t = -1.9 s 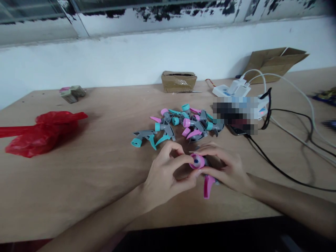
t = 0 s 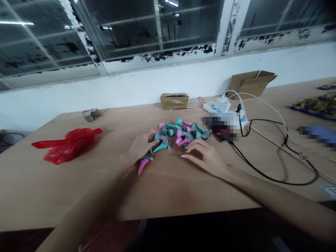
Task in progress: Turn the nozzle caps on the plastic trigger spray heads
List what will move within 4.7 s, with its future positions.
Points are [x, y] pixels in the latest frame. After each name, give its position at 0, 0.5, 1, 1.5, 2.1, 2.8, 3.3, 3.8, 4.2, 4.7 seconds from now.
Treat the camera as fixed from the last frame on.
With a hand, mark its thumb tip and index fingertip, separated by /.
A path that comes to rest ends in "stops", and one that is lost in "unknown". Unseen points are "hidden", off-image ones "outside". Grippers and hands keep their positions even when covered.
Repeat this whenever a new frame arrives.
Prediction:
teal and grey spray head: [164, 141] [179, 161] [192, 170] [193, 172] [191, 172] [192, 168] [191, 166] [189, 163] [189, 166] [190, 166]
left hand: [160, 140]/[161, 134] [178, 159]/[175, 155] [182, 171]/[181, 164] [184, 171]/[184, 164] [185, 170]/[184, 163] [178, 164]/[183, 163] [172, 161]/[175, 162] [176, 160]/[177, 163] [177, 162]/[177, 162] [177, 163]/[181, 161]
right hand: [187, 157]/[188, 154] [183, 175]/[180, 155] [185, 172]/[183, 164] [185, 174]/[183, 166] [185, 173]/[184, 165] [185, 166]/[182, 159] [185, 163]/[186, 156] [186, 167]/[181, 153] [186, 168]/[180, 155] [186, 169]/[180, 156]

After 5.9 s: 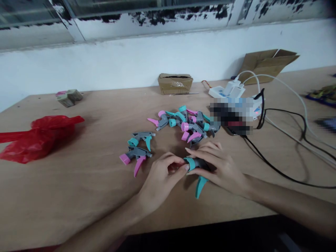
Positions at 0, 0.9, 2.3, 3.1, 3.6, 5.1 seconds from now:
teal and grey spray head: [200, 171] [152, 154] [151, 150] stops
pink and grey spray head: [162, 121] [162, 121] [208, 171] [204, 176] stops
left hand: [185, 166]/[189, 169] [129, 135]/[133, 136] [205, 165]/[202, 156] [194, 176]/[195, 164] [187, 168]/[190, 160] [192, 169]/[194, 165]
right hand: [192, 172]/[186, 155] [143, 154]/[143, 140] [203, 174]/[199, 163] [193, 180]/[190, 170] [195, 170]/[193, 163] [196, 175]/[195, 161]

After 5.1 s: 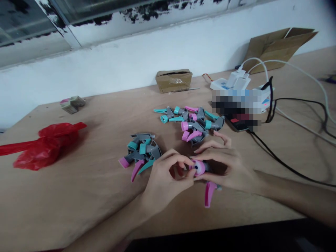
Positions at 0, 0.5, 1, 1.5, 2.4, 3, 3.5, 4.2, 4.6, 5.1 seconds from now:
pink and grey spray head: [207, 176] [208, 178] [193, 159] [159, 143] stops
teal and grey spray head: [167, 113] [167, 113] [167, 113] [167, 113] [178, 110] [212, 168] [205, 162] [195, 162] [196, 162] [198, 163]
left hand: [193, 172]/[194, 168] [192, 172]/[192, 174] [168, 161]/[179, 168] [154, 161]/[170, 165] [167, 176]/[180, 179] [207, 177]/[206, 172] [200, 170]/[200, 169] [195, 173]/[192, 177] [193, 176]/[192, 176] [200, 174]/[196, 176]
right hand: [196, 179]/[196, 163] [197, 177]/[196, 165] [181, 162]/[181, 150] [154, 132]/[156, 126] [174, 124]/[173, 112] [212, 191]/[206, 168] [205, 173]/[202, 164] [197, 175]/[188, 163] [198, 175]/[188, 164] [199, 176]/[191, 163]

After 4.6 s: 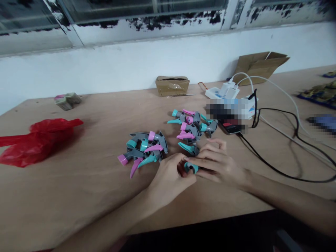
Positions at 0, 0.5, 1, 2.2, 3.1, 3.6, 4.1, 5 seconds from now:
teal and grey spray head: [193, 160] [195, 160] [195, 160] [197, 164] [196, 162] [197, 161] [199, 162] [202, 161]
left hand: [190, 172]/[189, 172] [196, 169]/[192, 172] [193, 173]/[189, 175] [193, 177]/[193, 178] [192, 176]/[192, 176] [189, 172]/[190, 173] [183, 165]/[185, 168] [179, 158]/[180, 161]
right hand: [195, 171]/[186, 161] [196, 172]/[188, 160] [197, 174]/[188, 161] [198, 180]/[191, 166] [197, 176]/[190, 163] [196, 171]/[191, 163] [193, 167]/[189, 158] [195, 165]/[195, 157]

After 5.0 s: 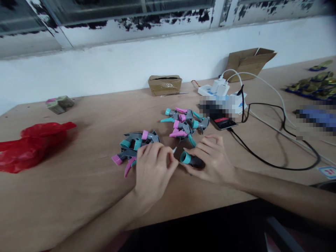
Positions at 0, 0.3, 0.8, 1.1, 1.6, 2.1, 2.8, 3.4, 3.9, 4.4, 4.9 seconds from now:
teal and grey spray head: [194, 157] [190, 147] [187, 152] [187, 153] [188, 153] [187, 156] [167, 143] [143, 126] [150, 120] stops
teal and grey spray head: [173, 116] [173, 116] [173, 116] [173, 116] [173, 116] [173, 116] [173, 116] [172, 117] [171, 117] [199, 162] [204, 174]
left hand: [171, 156]/[172, 159] [170, 153]/[174, 157] [178, 157]/[178, 160] [180, 160]/[182, 158] [179, 163]/[179, 160] [181, 164]/[181, 164] [195, 208]/[200, 212] [160, 169]/[163, 164] [157, 163]/[159, 158] [180, 156]/[184, 148] [193, 172]/[191, 162]
right hand: [187, 161]/[186, 153] [187, 159]/[185, 146] [187, 164]/[183, 150] [188, 164]/[183, 152] [188, 164]/[183, 154] [188, 167]/[184, 159] [168, 157]/[163, 142] [148, 124]/[148, 114] [162, 116]/[169, 114] [197, 164]/[189, 151] [199, 175]/[191, 167]

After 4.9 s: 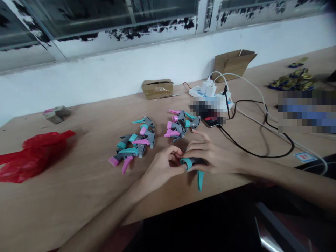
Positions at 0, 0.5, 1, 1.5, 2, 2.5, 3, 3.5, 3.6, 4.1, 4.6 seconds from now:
teal and grey spray head: [196, 168] [189, 166] [186, 165] [184, 167] [184, 169] [185, 161] [186, 155] stops
left hand: [186, 167]/[184, 159] [179, 162]/[177, 156] [179, 162]/[176, 156] [177, 160]/[174, 156] [177, 161]/[174, 156] [175, 156]/[171, 154] [167, 149]/[169, 153] [173, 151]/[168, 157] [174, 151]/[168, 156] [175, 155]/[174, 153] [173, 155]/[174, 155]
right hand: [191, 169]/[184, 162] [181, 167]/[175, 158] [179, 166]/[176, 160] [177, 169]/[172, 161] [177, 170]/[171, 164] [178, 160]/[175, 152] [179, 155]/[175, 145] [180, 157]/[174, 144] [180, 158]/[174, 144] stops

